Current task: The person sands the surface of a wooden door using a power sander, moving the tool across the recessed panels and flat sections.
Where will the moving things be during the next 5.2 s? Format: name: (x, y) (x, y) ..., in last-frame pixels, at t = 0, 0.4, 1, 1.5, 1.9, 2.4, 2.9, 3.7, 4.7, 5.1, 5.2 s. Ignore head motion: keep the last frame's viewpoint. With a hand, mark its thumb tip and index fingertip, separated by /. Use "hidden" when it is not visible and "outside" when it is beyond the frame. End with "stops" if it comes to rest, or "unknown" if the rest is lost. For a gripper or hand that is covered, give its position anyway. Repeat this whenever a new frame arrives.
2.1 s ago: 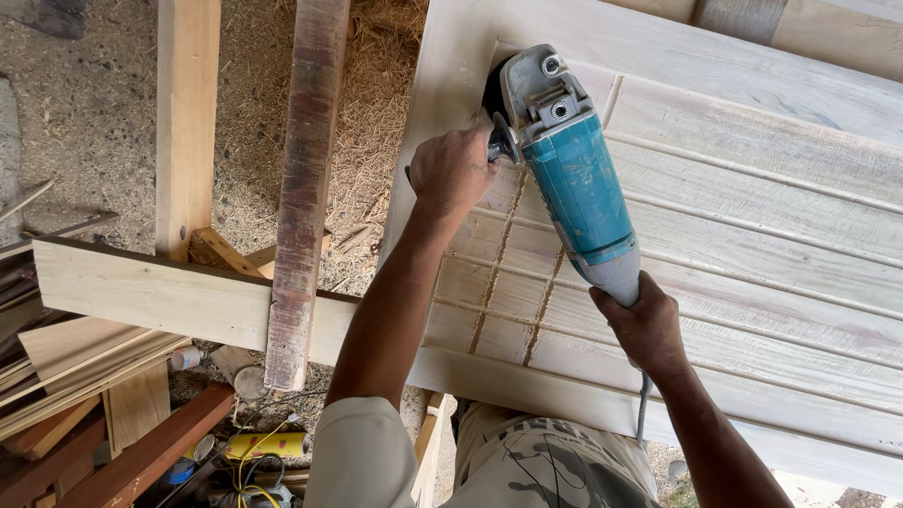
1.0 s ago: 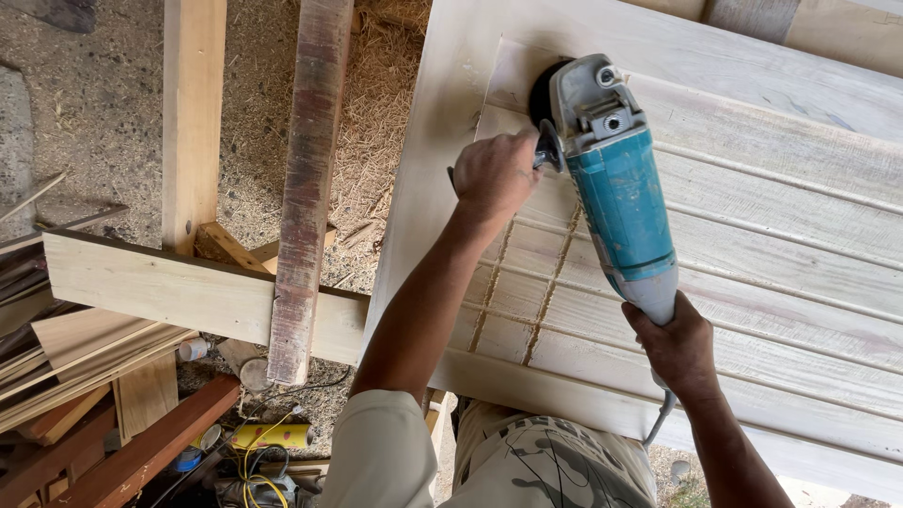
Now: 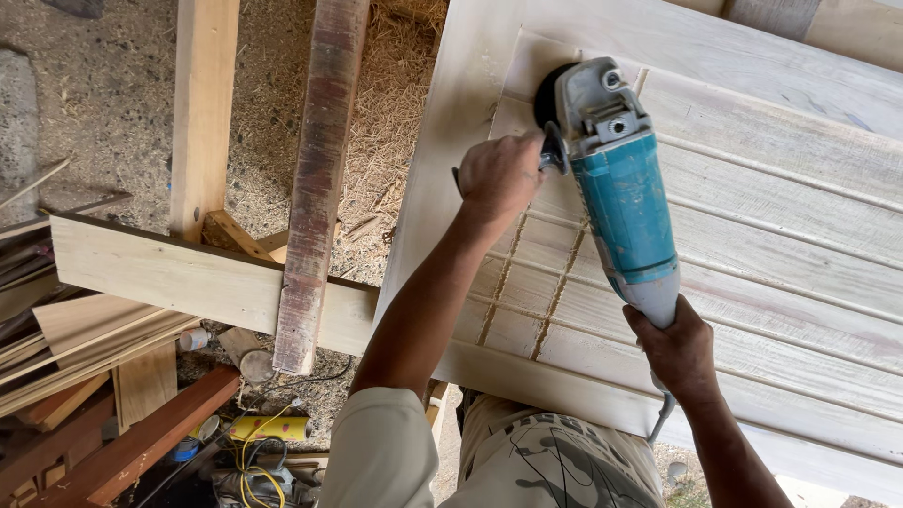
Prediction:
teal and grey power sander: (621, 188) (602, 183) (616, 191) (639, 197) (625, 187) (686, 203) (672, 192) (726, 204) (635, 191) (706, 205) (734, 211)
left hand: (543, 175)/(534, 154) (527, 171)/(513, 151) (537, 180)/(528, 156) (561, 179)/(553, 161) (548, 172)/(540, 147) (609, 173)/(602, 156) (599, 153)/(591, 144) (655, 173)/(652, 151) (563, 162)/(555, 145) (634, 171)/(635, 143) (661, 176)/(662, 152)
right hand: (628, 312)/(645, 312) (616, 305)/(635, 306) (626, 309)/(645, 309) (640, 315)/(656, 318) (633, 305)/(652, 305) (675, 321)/(689, 325) (662, 310)/(677, 311) (702, 321)/(714, 325) (641, 308)/(660, 304) (691, 321)/(705, 318) (710, 327)/(721, 328)

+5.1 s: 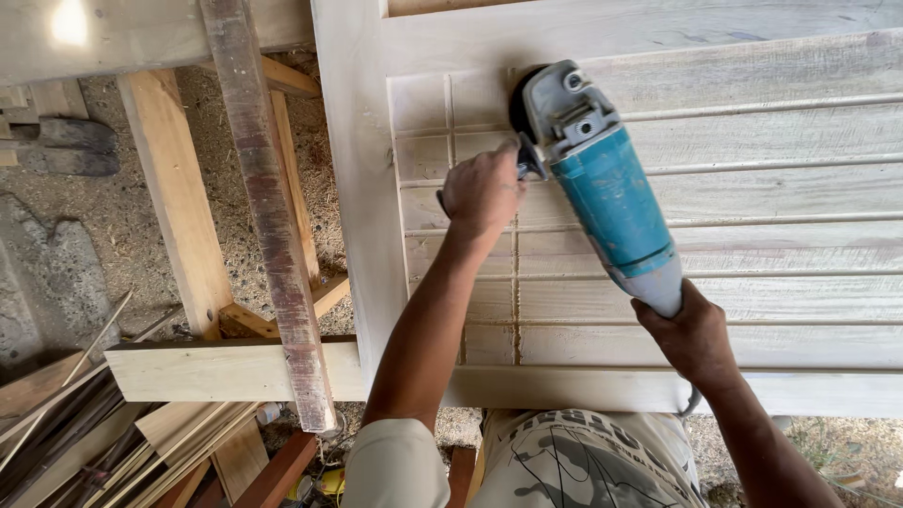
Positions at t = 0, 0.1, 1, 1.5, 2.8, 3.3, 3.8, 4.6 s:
teal and grey power sander: (607, 188) (639, 184) (725, 186) (612, 201) (518, 249) (537, 251) (488, 230) (486, 237)
left hand: (523, 178)/(513, 152) (552, 174)/(543, 152) (637, 150)/(631, 142) (524, 196)/(517, 182) (442, 249)/(436, 240) (455, 249)/(447, 243) (410, 240)/(400, 232) (406, 247)/(399, 243)
right hand: (637, 305)/(655, 297) (660, 306)/(678, 302) (717, 311)/(731, 313) (649, 316)/(665, 314) (564, 349)/(595, 327) (577, 346)/(610, 336) (540, 322)/(575, 310) (538, 326)/(572, 311)

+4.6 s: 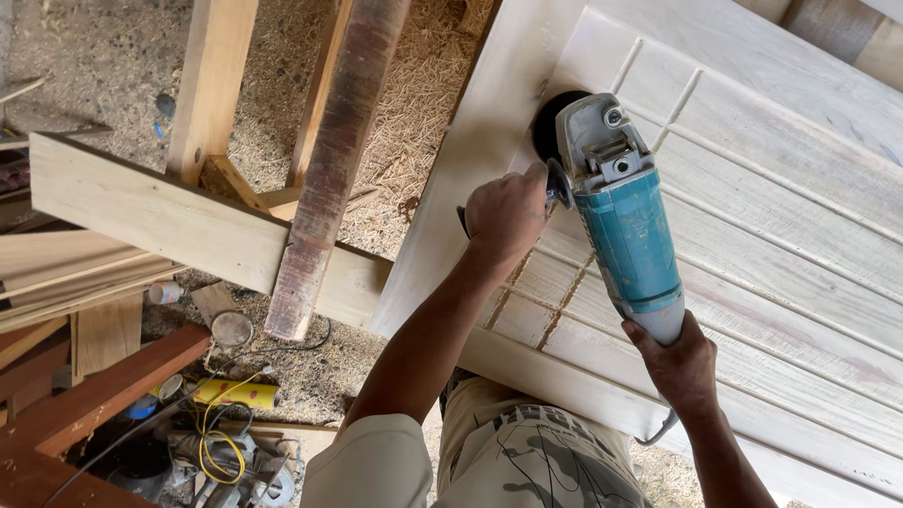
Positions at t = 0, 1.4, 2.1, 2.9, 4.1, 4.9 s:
teal and grey power sander: (625, 222) (648, 183) (613, 248) (645, 302) (631, 318) (629, 306)
left hand: (537, 194)/(532, 187) (553, 151)/(553, 141) (521, 225)/(521, 215) (561, 273)/(563, 262) (563, 291)/(557, 269) (578, 258)/(556, 262)
right hand: (627, 326)/(656, 323) (639, 298)/(668, 302) (621, 354)/(653, 340) (642, 396)/(667, 388) (617, 405)/(647, 392) (615, 393)/(642, 389)

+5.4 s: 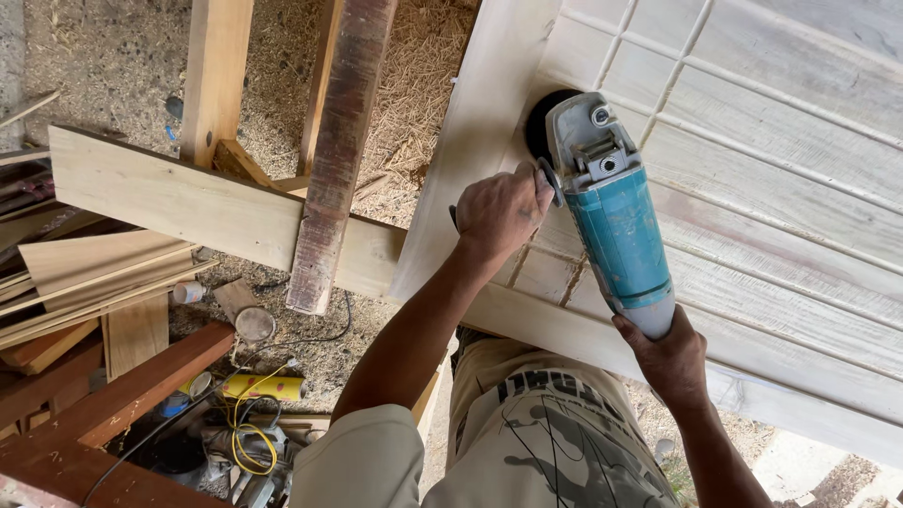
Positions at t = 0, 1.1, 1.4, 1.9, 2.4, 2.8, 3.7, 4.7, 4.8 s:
teal and grey power sander: (615, 219) (612, 201) (626, 203) (640, 202) (617, 169) (633, 154) (714, 203) (749, 196) (752, 195)
left hand: (544, 177)/(525, 191) (540, 156)/(526, 170) (557, 155)/(539, 176) (574, 150)/(554, 167) (543, 120)/(527, 139) (559, 102)/(542, 125) (665, 140)/(633, 156) (712, 127)/(679, 144) (714, 129)/(678, 148)
right hand: (617, 322)/(646, 318) (615, 308)/(644, 305) (624, 310)/(652, 308) (632, 309)/(660, 306) (618, 285)/(651, 277) (629, 271)/(661, 264) (685, 313)/(713, 310) (709, 306)/(736, 313) (710, 304)/(735, 308)

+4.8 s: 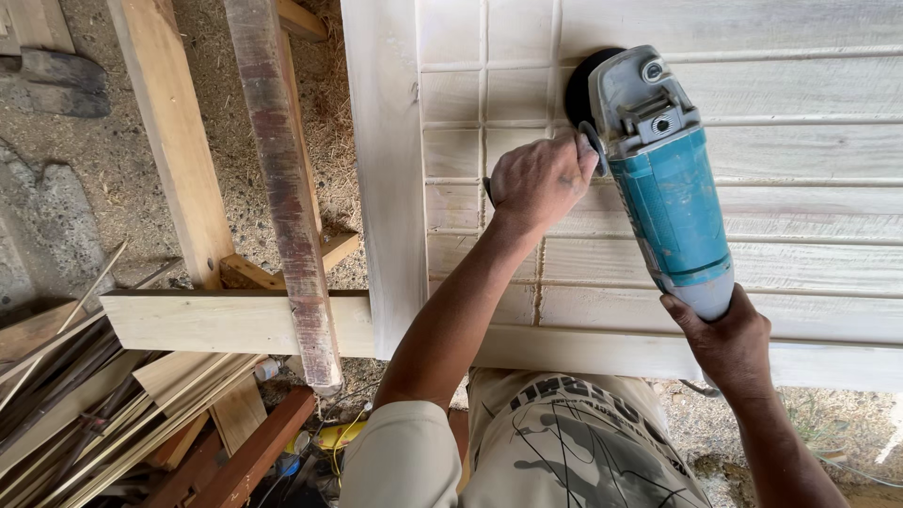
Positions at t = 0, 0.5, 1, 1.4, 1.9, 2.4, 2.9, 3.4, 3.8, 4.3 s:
teal and grey power sander: (665, 185) (560, 172) (506, 177) (507, 186) (510, 225) (518, 288) (538, 326) (553, 344) (590, 356) (557, 356)
left hand: (588, 141)/(569, 163) (467, 147)/(461, 162) (411, 158)/(412, 173) (412, 169)/(413, 184) (416, 214)/(418, 224) (432, 284)/(431, 296) (454, 324)/(449, 333) (470, 343)/(467, 350) (511, 343)/(504, 346) (477, 350)/(473, 356)
right hand: (665, 302)/(701, 295) (592, 289)/(628, 270) (550, 284)/(590, 267) (554, 294)/(596, 275) (561, 323)/(599, 303) (572, 375)/(603, 353) (588, 407)/(619, 387) (603, 423)/(633, 402) (623, 435)/(653, 411) (600, 435)/(631, 412)

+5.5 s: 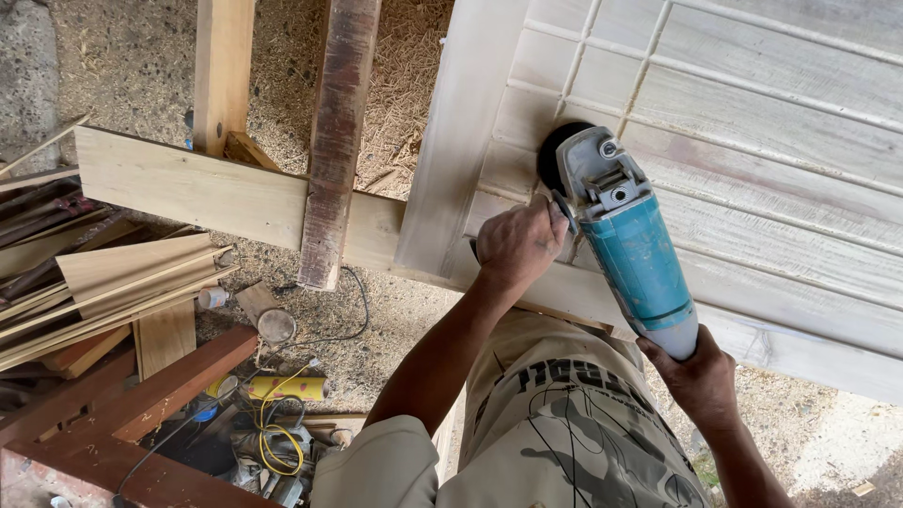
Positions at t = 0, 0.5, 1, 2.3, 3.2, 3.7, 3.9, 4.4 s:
teal and grey power sander: (631, 244) (593, 241) (574, 238) (575, 244) (612, 263) (597, 244) (617, 254) (618, 249)
left hand: (559, 205)/(543, 218) (516, 210)/(505, 224) (497, 211)/(486, 223) (495, 218)/(485, 230) (539, 230)/(527, 246) (522, 212)/(511, 227) (545, 218)/(531, 226) (544, 212)/(532, 217)
right hand: (642, 347)/(675, 335) (616, 338)/(650, 327) (602, 334)/(635, 319) (600, 341)/(634, 328) (628, 361)/(659, 344) (617, 343)/(650, 330) (627, 351)/(661, 336) (626, 348)/(660, 335)

